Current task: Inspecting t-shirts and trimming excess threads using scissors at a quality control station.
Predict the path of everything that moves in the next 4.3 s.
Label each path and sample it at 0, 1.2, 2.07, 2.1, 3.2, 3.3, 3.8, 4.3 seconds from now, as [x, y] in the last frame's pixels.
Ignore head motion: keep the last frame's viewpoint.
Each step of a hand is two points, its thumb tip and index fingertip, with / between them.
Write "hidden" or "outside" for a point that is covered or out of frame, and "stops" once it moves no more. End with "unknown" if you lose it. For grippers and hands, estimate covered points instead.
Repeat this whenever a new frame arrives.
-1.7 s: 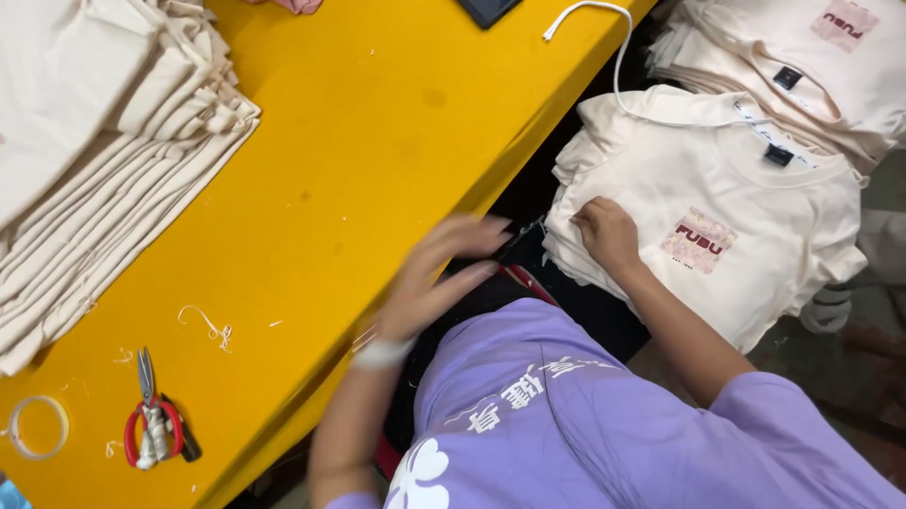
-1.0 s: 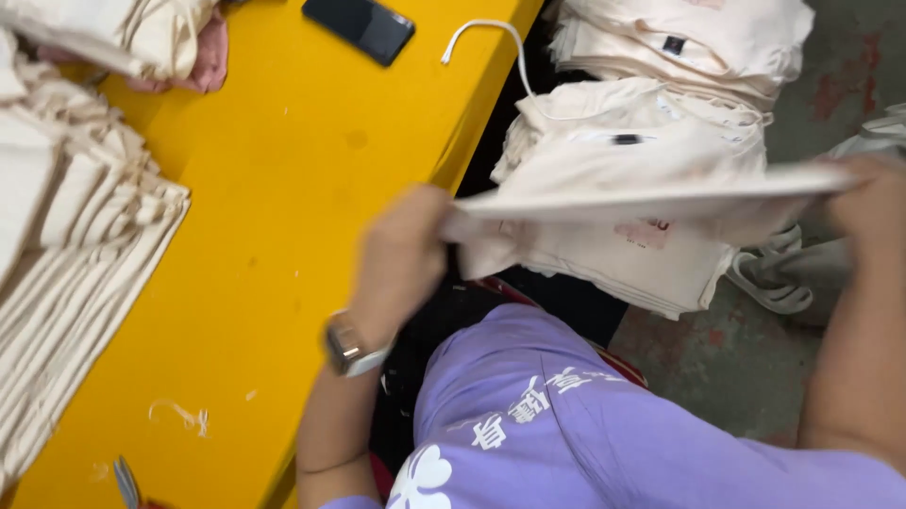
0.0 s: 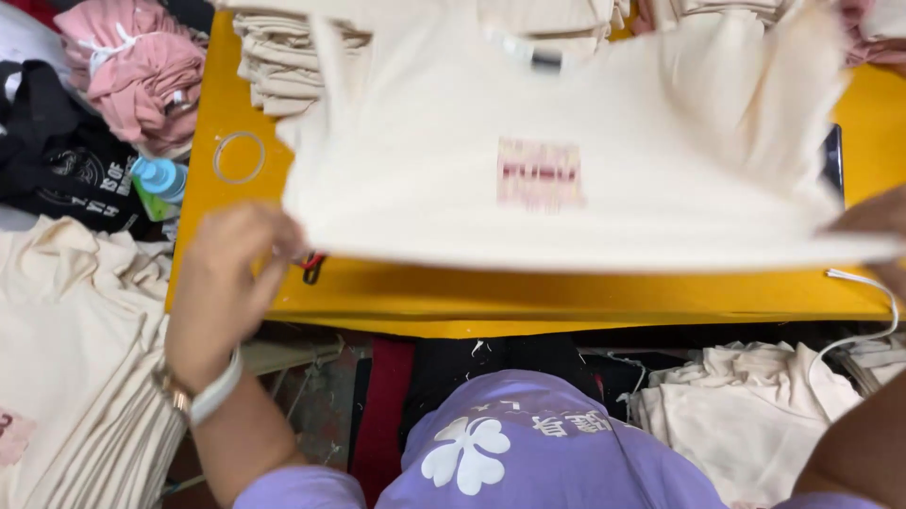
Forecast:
cream FUBU t-shirt: [552, 163] [543, 232] [529, 239] [527, 236] [538, 238] stops
small black thread snips: [313, 266] [313, 266] [323, 235] [316, 232] [502, 246] [496, 244] [480, 243] [492, 242]
left hand: [292, 253]/[299, 254] [397, 158]/[398, 151] [332, 243]/[307, 238] [327, 240]/[305, 236] [502, 253]/[490, 241] [498, 251]/[485, 240] [487, 251]/[472, 246] [494, 249]/[482, 250]
right hand: [797, 282]/[788, 267] [479, 203]/[500, 139] [515, 245]/[521, 223] [517, 242]/[519, 224] [520, 238]/[519, 243] [523, 236]/[521, 242] [502, 243]/[505, 246] [516, 237]/[514, 241]

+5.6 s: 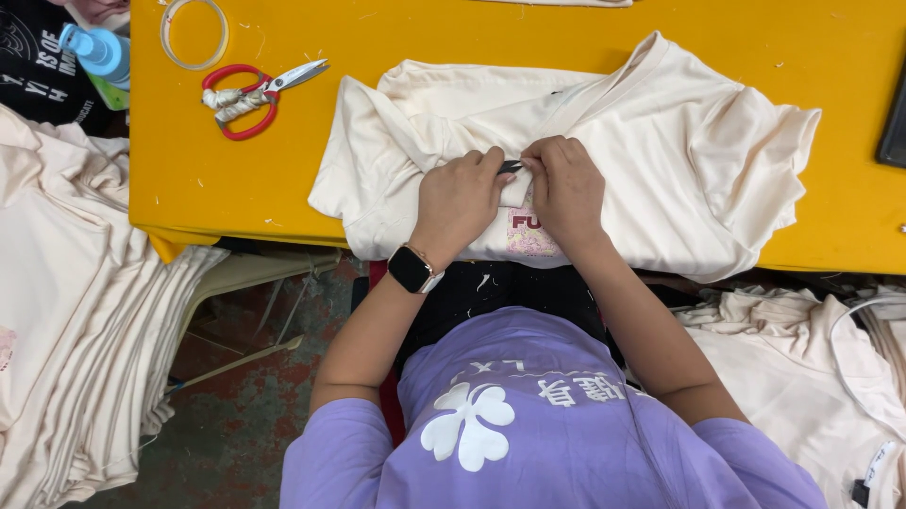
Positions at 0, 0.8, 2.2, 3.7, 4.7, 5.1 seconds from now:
small black thread snips: [507, 167] [500, 186] [479, 187] [511, 217] [506, 186] [508, 186]
left hand: [508, 176]/[495, 169] [518, 207]/[506, 176] [488, 191]/[482, 175] [516, 220]/[509, 210] [511, 196]/[499, 185] [513, 196]/[501, 184]
right hand: [526, 156]/[529, 160] [534, 178]/[560, 144] [544, 169]/[541, 171] [571, 175]/[545, 175] [524, 203]/[538, 174] [524, 204]/[537, 174]

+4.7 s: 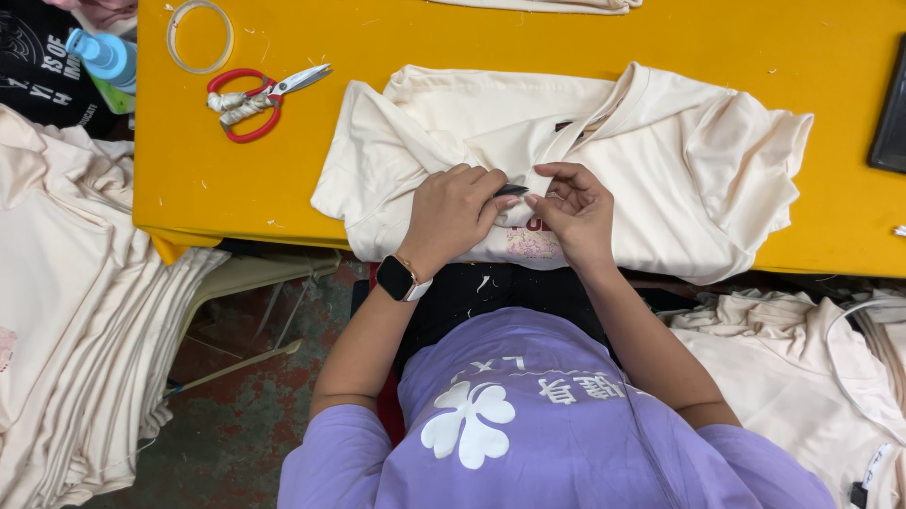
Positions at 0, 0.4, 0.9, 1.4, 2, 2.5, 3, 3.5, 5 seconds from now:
right hand: [526, 207]/[539, 178] [526, 207]/[538, 178] [534, 184]/[539, 168] [535, 180]/[540, 165] [538, 181]/[543, 167] [527, 187]/[531, 175] [537, 171]/[539, 159] [538, 171]/[541, 159] [532, 177]/[537, 162]

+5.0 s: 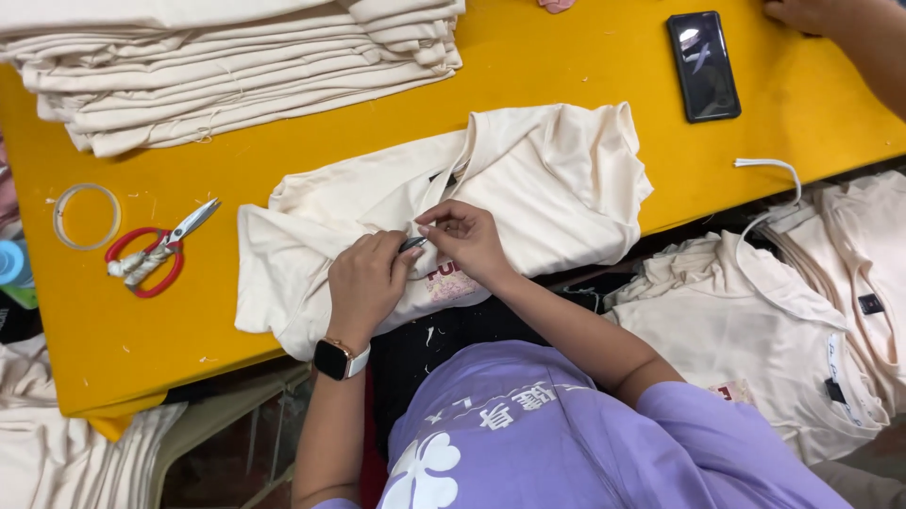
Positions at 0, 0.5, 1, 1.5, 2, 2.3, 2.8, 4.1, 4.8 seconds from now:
small black thread snips: [411, 243] [402, 243] [411, 249] [416, 246] [420, 250] [414, 246] [417, 247] [427, 256] [422, 245]

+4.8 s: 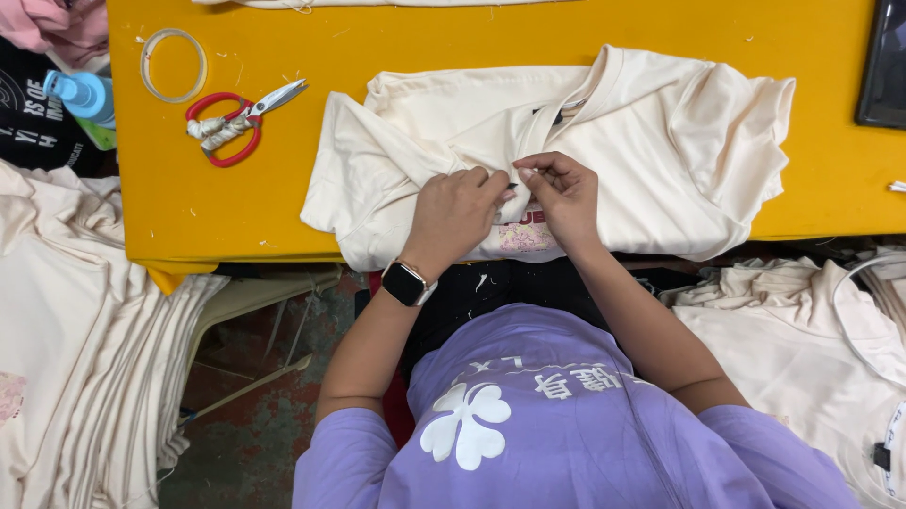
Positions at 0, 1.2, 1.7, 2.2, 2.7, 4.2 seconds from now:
cream FUBU t-shirt: [546, 158] [560, 165] [560, 174] [549, 174] stops
small black thread snips: [510, 185] [359, 121] [344, 163] [446, 227] [447, 214] [423, 196]
left hand: [507, 192]/[502, 183] [370, 140]/[362, 121] [348, 177]/[339, 159] [458, 233]/[442, 214] [465, 230]/[446, 212] [431, 201]/[427, 180]
right hand: [521, 171]/[517, 162] [663, 91]/[666, 54] [677, 214]/[657, 207] [664, 235]/[677, 227] [629, 202]/[652, 206] [481, 202]/[473, 194]

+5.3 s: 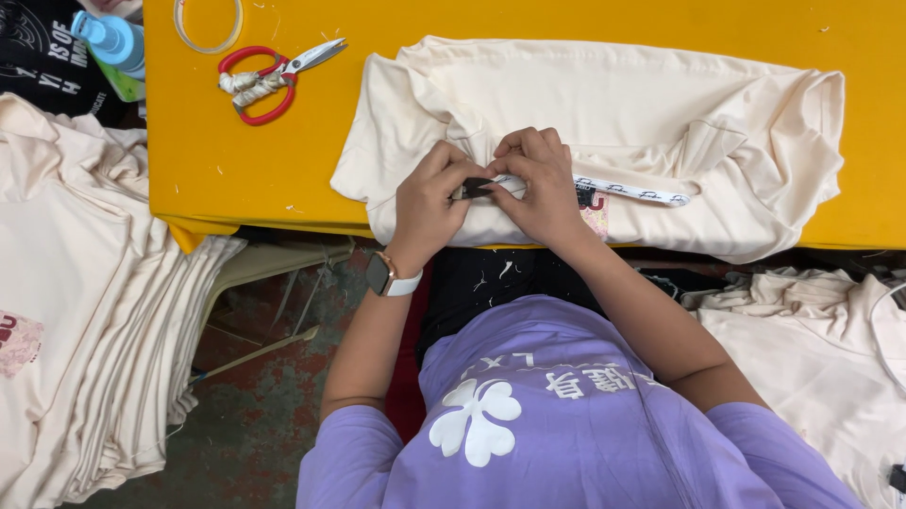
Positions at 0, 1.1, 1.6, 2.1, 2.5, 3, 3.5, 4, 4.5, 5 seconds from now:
small black thread snips: [474, 187] [471, 168] [487, 168] [485, 170] [494, 177] [474, 163] [469, 181] [471, 184] [478, 160] [663, 189]
left hand: [478, 182]/[486, 176] [486, 180]/[484, 170] [488, 177]/[484, 165] [489, 175]/[483, 166] [489, 181]/[489, 168] [485, 172]/[476, 148] [469, 189]/[469, 174] [470, 192]/[471, 180] [491, 178]/[487, 157] [649, 199]/[658, 178]
right hand: [483, 185]/[490, 177] [496, 180]/[496, 172] [495, 182]/[497, 173] [495, 179]/[498, 174] [498, 181]/[498, 173] [498, 181]/[493, 178] [502, 175]/[497, 178] [496, 176]/[498, 177] [567, 225]/[569, 228] [691, 199]/[702, 191]

